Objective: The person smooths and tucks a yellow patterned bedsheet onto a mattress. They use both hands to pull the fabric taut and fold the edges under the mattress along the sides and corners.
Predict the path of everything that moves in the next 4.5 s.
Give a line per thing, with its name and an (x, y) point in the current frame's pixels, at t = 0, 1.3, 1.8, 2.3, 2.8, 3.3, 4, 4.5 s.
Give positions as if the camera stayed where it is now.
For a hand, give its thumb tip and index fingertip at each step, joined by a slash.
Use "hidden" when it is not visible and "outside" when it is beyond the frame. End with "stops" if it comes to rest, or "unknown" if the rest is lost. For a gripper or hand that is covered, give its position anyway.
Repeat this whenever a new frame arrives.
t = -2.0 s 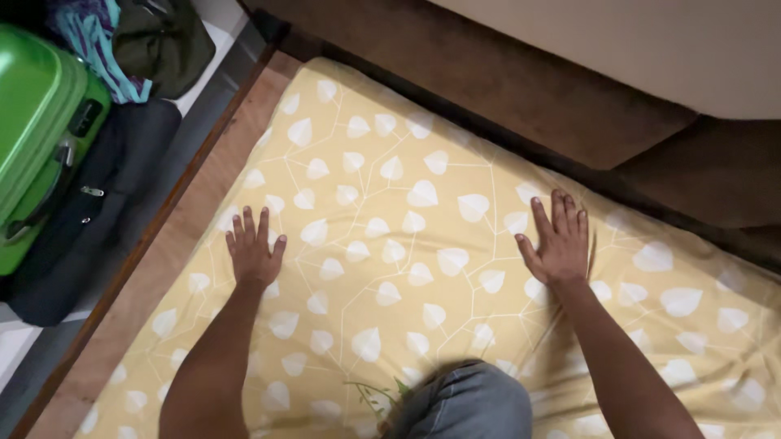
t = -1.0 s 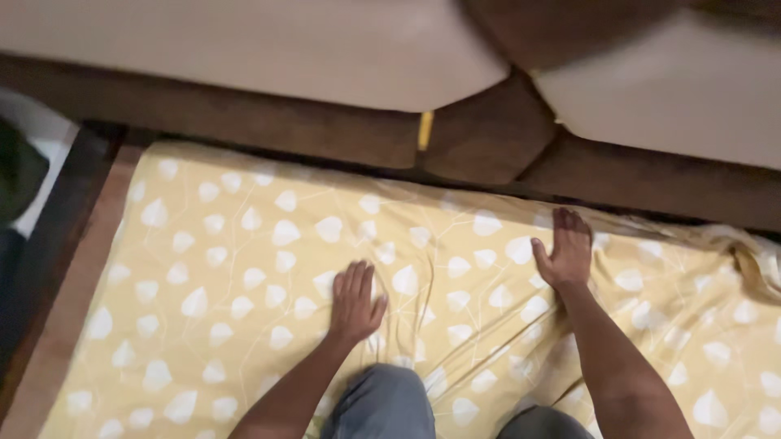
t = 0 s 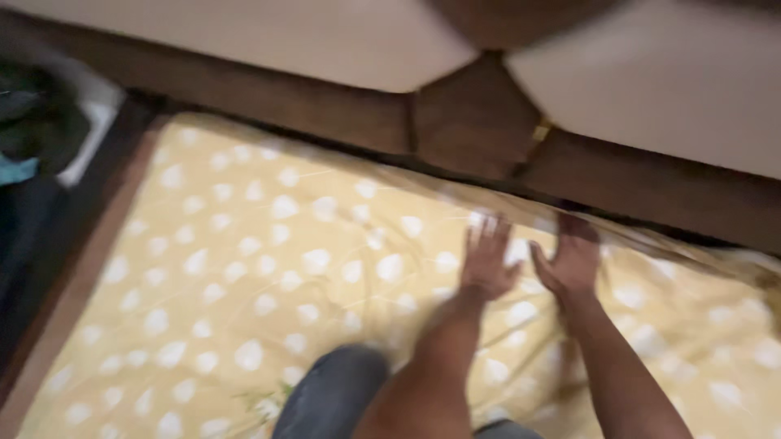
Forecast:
yellow leaf-patterned bedsheet: (384, 305) (474, 326) (462, 325) (465, 333) (462, 327) (485, 330) (503, 340) (511, 338)
left hand: (522, 263)/(506, 220) (495, 257)/(482, 222) (492, 231)/(478, 205) (485, 232)/(473, 199) (484, 225)/(470, 196) (481, 228)/(468, 201) (484, 231)/(473, 204) (484, 230)/(474, 203)
right hand: (532, 244)/(564, 204) (553, 235)/(544, 216) (524, 238)/(522, 228) (487, 236)/(492, 208) (506, 228)/(502, 220) (587, 251)/(577, 233) (591, 246)/(591, 223) (619, 274)/(625, 252)

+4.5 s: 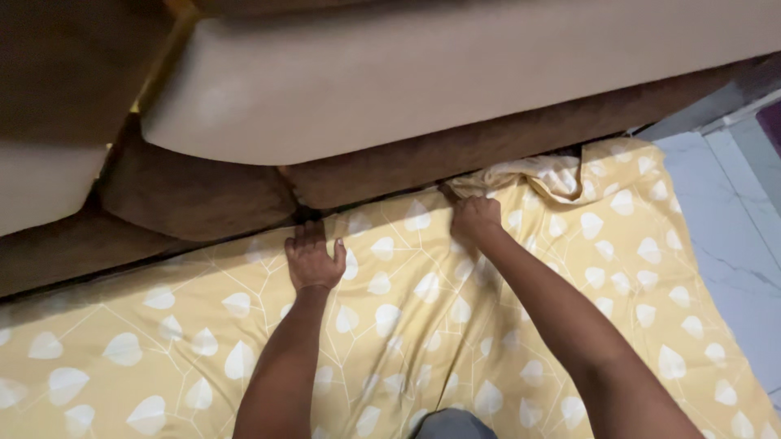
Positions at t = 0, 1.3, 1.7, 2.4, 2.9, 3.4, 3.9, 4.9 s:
yellow leaf-patterned bedsheet: (409, 323) (467, 324) (530, 336) (515, 299) (488, 319) (484, 332) (424, 363) (384, 387)
left hand: (338, 241)/(316, 220) (342, 253)/(322, 225) (510, 267)/(494, 229) (496, 243)/(484, 205) (500, 247)/(490, 208) (503, 251)/(492, 211) (504, 248)/(494, 210) (541, 284)/(512, 261)
right hand: (460, 221)/(456, 199) (529, 229)/(545, 207) (552, 225)/(571, 204) (544, 205)/(555, 192) (544, 212)/(562, 194) (539, 213)/(553, 194) (539, 212)/(552, 196) (532, 238)/(533, 201)

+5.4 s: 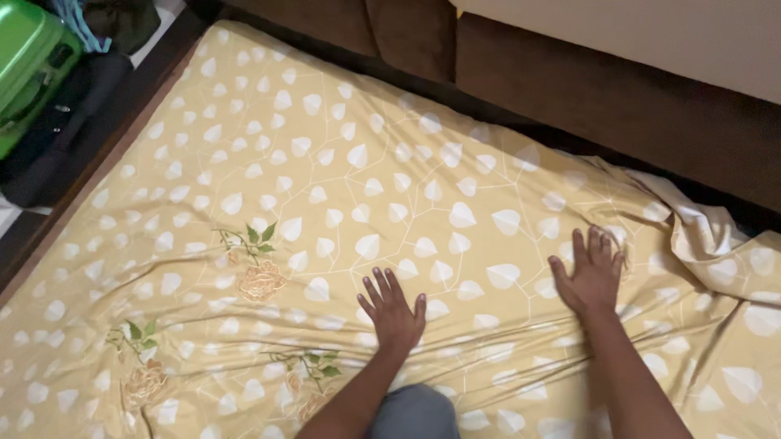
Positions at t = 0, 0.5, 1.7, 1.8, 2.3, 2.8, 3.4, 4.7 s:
yellow leaf-patterned bedsheet: (336, 262) (307, 252) (279, 289) (286, 287) (290, 285) (273, 293) (303, 276) (389, 242)
left hand: (421, 294)/(383, 268) (422, 302)/(387, 276) (227, 300)/(183, 316) (202, 309)/(160, 327) (193, 391)/(153, 413) outside (389, 332)/(378, 290) (485, 251)/(480, 217)
right hand: (547, 257)/(575, 227) (499, 219)/(515, 189) (439, 246)/(452, 214) (439, 245)/(452, 213) (441, 243)/(455, 211) (442, 248)/(455, 215) (445, 249)/(458, 217) (575, 216)/(606, 187)

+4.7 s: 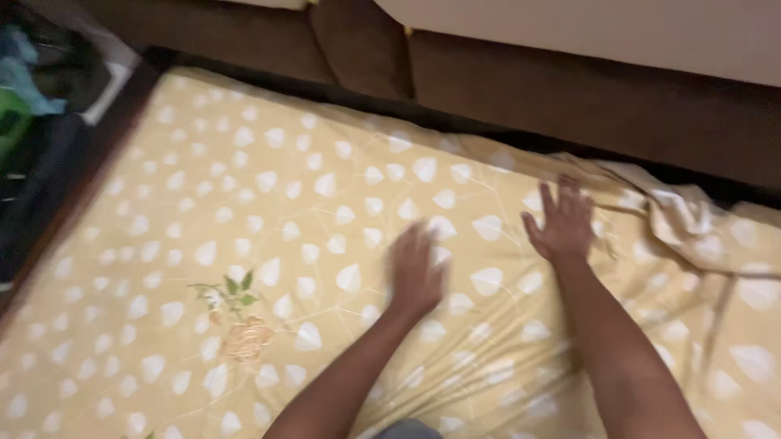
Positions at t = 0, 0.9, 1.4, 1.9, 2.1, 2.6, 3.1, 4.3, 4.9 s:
yellow leaf-patterned bedsheet: (348, 274) (397, 261) (397, 253) (348, 261) (361, 261) (372, 260) (402, 257) (429, 262) (461, 278)
left hand: (442, 267)/(431, 234) (505, 241)/(485, 203) (502, 242)/(483, 204) (505, 244)/(485, 207) (497, 242)/(474, 204) (499, 245)/(478, 207) (499, 245)/(480, 207) (497, 243)/(478, 206) (491, 243)/(473, 205)
right hand: (524, 214)/(546, 181) (511, 207)/(537, 174) (529, 183)/(544, 163) (491, 173)/(492, 145) (450, 165)/(441, 141) (500, 161)/(507, 153) (541, 180)/(542, 166) (587, 190)/(609, 197) (644, 208)/(665, 206)

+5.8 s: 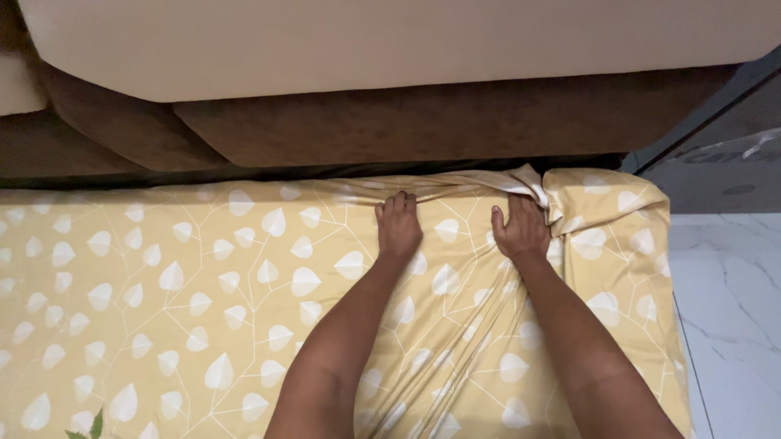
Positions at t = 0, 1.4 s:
yellow leaf-patterned bedsheet: (342, 311) (389, 298)
left hand: (407, 215)/(411, 195) (431, 207)/(413, 181)
right hand: (495, 209)/(511, 192) (502, 192)/(505, 177)

